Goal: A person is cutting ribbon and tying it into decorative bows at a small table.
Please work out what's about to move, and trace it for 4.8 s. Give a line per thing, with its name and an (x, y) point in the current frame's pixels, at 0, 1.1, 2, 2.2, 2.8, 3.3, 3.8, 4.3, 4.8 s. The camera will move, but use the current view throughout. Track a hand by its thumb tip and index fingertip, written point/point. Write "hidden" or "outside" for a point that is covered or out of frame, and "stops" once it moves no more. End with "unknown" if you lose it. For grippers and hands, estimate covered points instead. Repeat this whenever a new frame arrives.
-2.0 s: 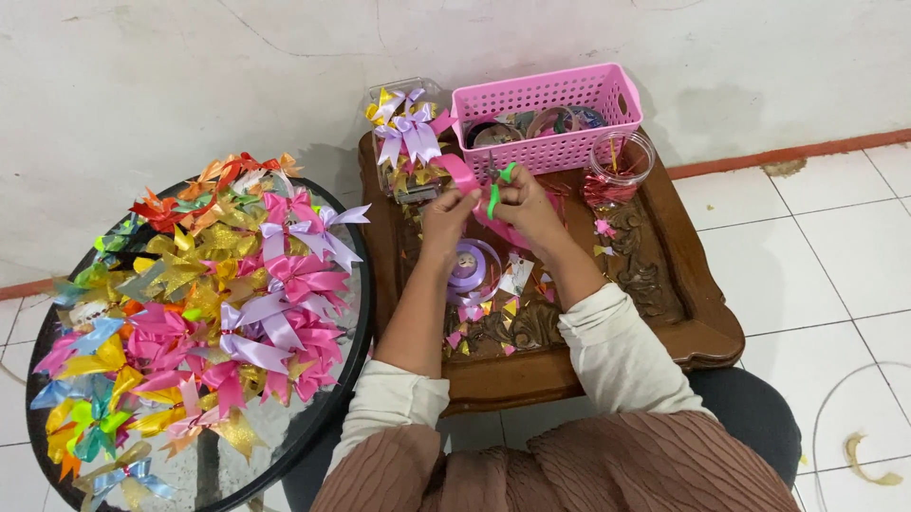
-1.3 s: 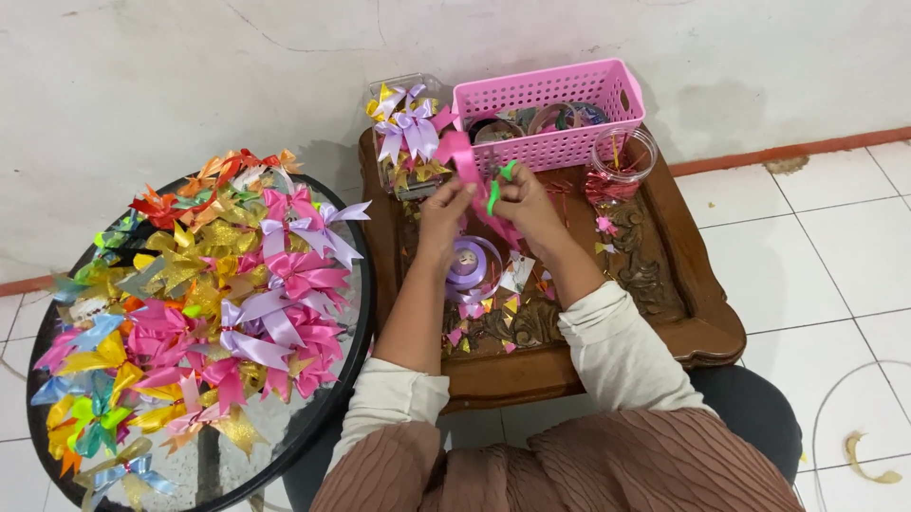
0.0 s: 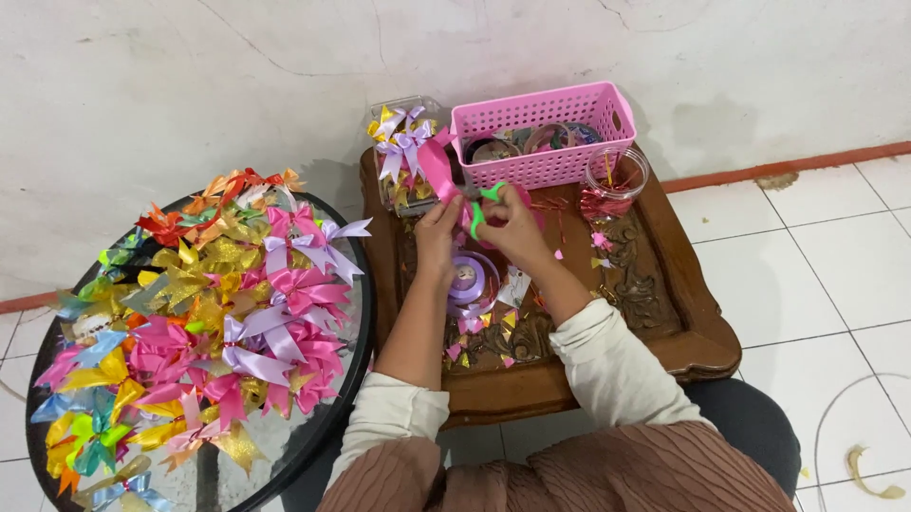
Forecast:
green-handled scissors: (478, 203) (479, 202) (482, 199) (487, 195) (490, 195) (503, 186) (510, 178) (460, 219) (511, 193)
pink satin ribbon strip: (443, 181) (450, 194) (451, 195) (451, 189) (452, 194) (452, 201) (443, 196) (432, 193) (450, 195)
left hand: (463, 197)/(464, 198) (451, 195)/(452, 194) (463, 197)/(461, 200) (470, 199)/(466, 197) (478, 207)/(474, 210) (458, 198)/(455, 196) (446, 193)/(439, 188) (435, 190)/(430, 185) (455, 192)/(452, 185)
right hand: (476, 229)/(486, 198) (476, 222)/(484, 194) (480, 227)/(486, 196) (482, 216)/(490, 189) (486, 221)/(494, 193) (494, 217)/(501, 185) (494, 202)/(515, 186) (452, 245)/(453, 231) (480, 202)/(503, 193)

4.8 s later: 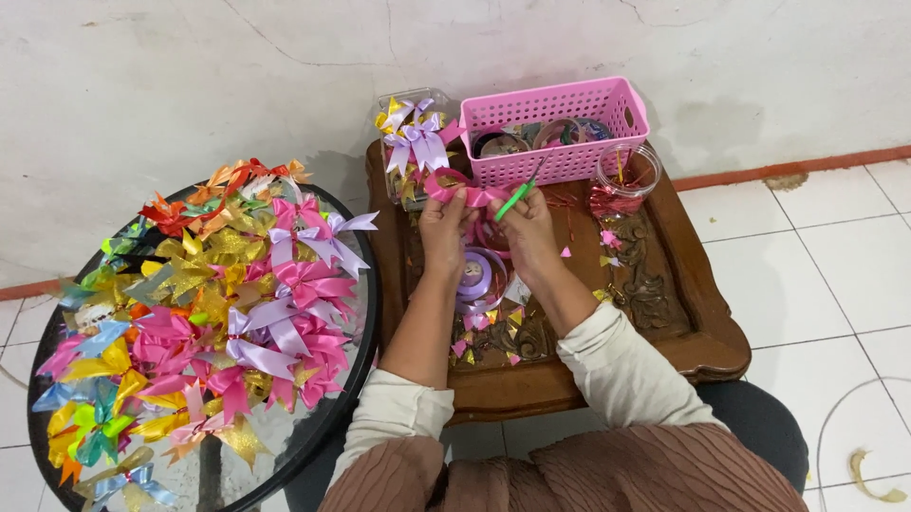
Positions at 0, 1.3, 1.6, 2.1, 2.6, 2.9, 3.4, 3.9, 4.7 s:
left hand: (464, 190)/(460, 182) (469, 191)/(466, 187) (478, 197)/(475, 190) (479, 192)/(476, 183) (500, 211)/(497, 201) (497, 209)/(496, 201) (467, 192)/(465, 186) (475, 195)/(471, 188) (491, 197)/(485, 195)
right hand: (490, 200)/(513, 191) (487, 203)/(514, 191) (493, 202)/(521, 191) (492, 199)/(516, 193) (511, 188)/(525, 192) (507, 189)/(523, 188) (497, 196)/(517, 187) (485, 204)/(515, 189) (488, 202)/(517, 187)

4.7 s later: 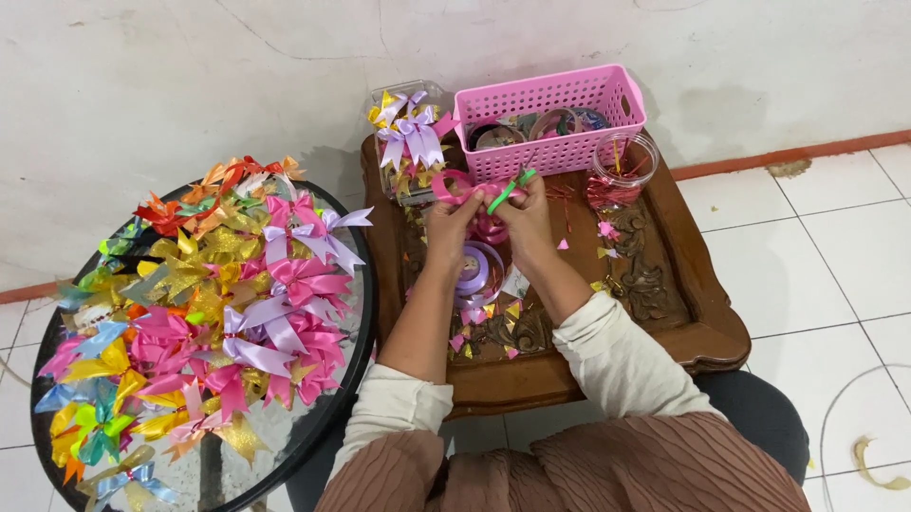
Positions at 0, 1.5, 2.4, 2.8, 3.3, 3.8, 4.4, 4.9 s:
green-handled scissors: (512, 185) (481, 221) (474, 222) stops
pink satin ribbon strip: (460, 189) (446, 183) (441, 185) stops
left hand: (486, 190)/(480, 187) (452, 181)/(449, 184) (449, 175)/(445, 184) (446, 176)/(451, 169) (445, 174)/(447, 174) (443, 180)/(449, 171) (444, 180)/(447, 176) (443, 180)/(443, 167)
right hand: (483, 195)/(512, 179) (474, 236)/(487, 251) (468, 235)/(473, 252) (466, 238)/(471, 252) (466, 236)/(467, 250) (465, 236)/(466, 253) (465, 237)/(464, 250) (461, 238)/(472, 250)

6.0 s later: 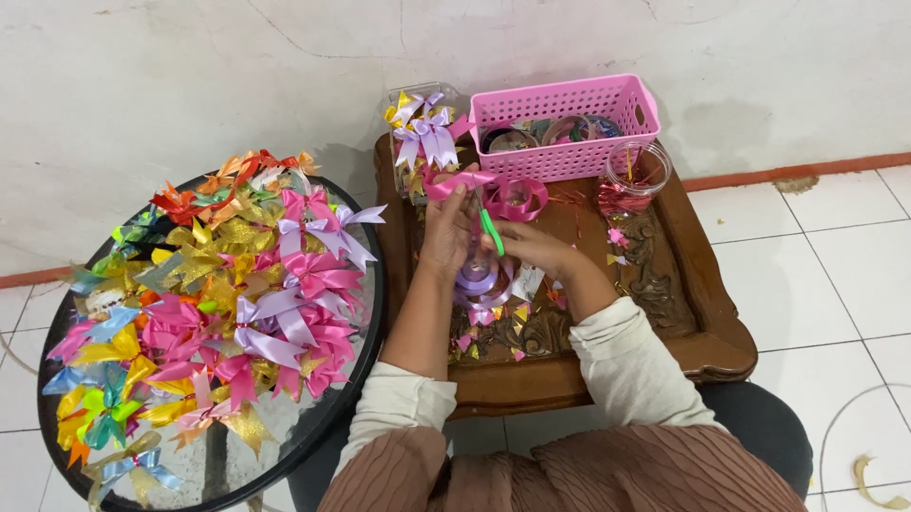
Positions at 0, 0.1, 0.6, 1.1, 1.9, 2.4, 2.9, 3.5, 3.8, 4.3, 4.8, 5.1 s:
green-handled scissors: (488, 225) (492, 231) (533, 181) (549, 175) (540, 176) (537, 180) (530, 183) (525, 184) (532, 178) (536, 179) (522, 183) (518, 179)
pink satin ribbon strip: (455, 183) (454, 183) (465, 185) (489, 199) (505, 205) (503, 196) (502, 198) (502, 209) (499, 208) (508, 213) (496, 209) (479, 204)
left hand: (466, 180)/(455, 176) (461, 179)/(450, 177) (477, 186)/(464, 182) (512, 212)/(501, 232) (507, 199)/(505, 202) (508, 205)/(496, 214) (501, 202)/(492, 205) (506, 207)/(495, 207) (499, 199)/(491, 203) (507, 201)/(502, 202) (489, 188)/(484, 195) (453, 178)/(452, 186)
right hand: (479, 239)/(483, 253) (482, 247)/(489, 260) (505, 199)/(527, 183) (516, 182)/(549, 170) (506, 199)/(535, 174) (505, 200)/(528, 178) (497, 206)/(520, 179) (500, 210)/(522, 179) (503, 200)/(531, 175) (514, 197)/(538, 174) (501, 207)/(520, 179) (495, 203)/(518, 179)

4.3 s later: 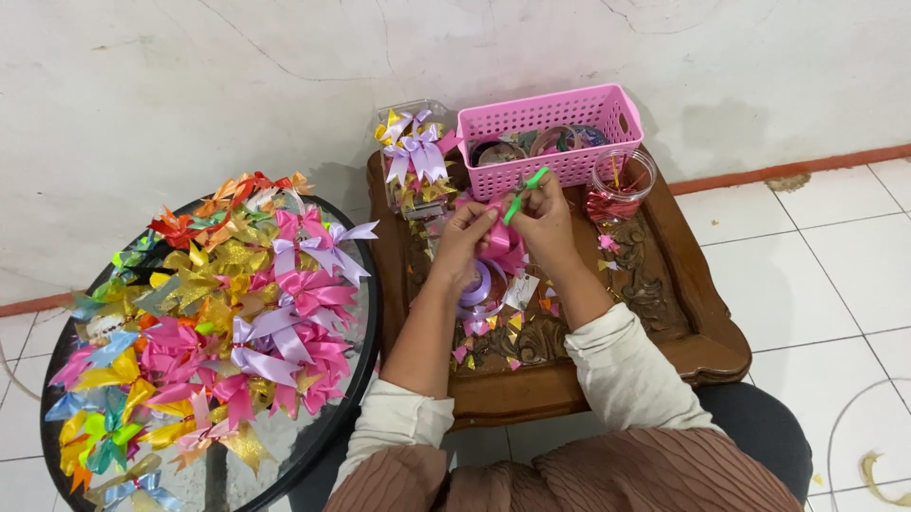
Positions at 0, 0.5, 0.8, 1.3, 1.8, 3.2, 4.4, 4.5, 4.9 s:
green-handled scissors: (524, 191) (509, 194) (506, 191) (483, 220) (505, 207) (515, 192) (524, 187) (520, 189) (515, 192)
pink satin ribbon strip: (498, 225) (485, 221) (468, 217) (461, 219) (456, 217) (497, 221) (492, 208) stops
left hand: (497, 212)/(492, 214) (478, 201)/(473, 208) (443, 193)/(442, 200) (450, 194)/(447, 202) (422, 191)/(422, 198) (495, 215)/(484, 191) (492, 212)/(493, 199) (491, 209)/(493, 200) (487, 206)/(488, 203)
right hand: (503, 209)/(525, 185) (489, 219)/(507, 191) (484, 215)/(505, 191) (467, 243)/(480, 208) (509, 237)/(509, 209) (496, 212)/(519, 192) (496, 207)/(521, 186) (491, 211)/(516, 190) (486, 213)/(511, 192)

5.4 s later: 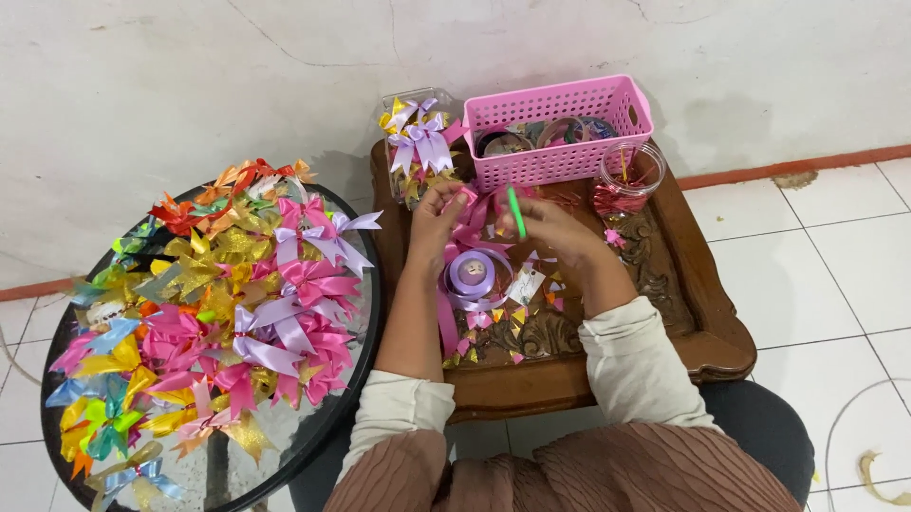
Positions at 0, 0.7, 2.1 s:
green-handled scissors: (515, 209) (498, 233) (495, 226)
left hand: (466, 193)/(461, 184) (454, 190)/(453, 182) (469, 195)/(475, 196)
right hand: (498, 222)/(502, 223) (494, 252)/(499, 266) (495, 241)/(492, 262)

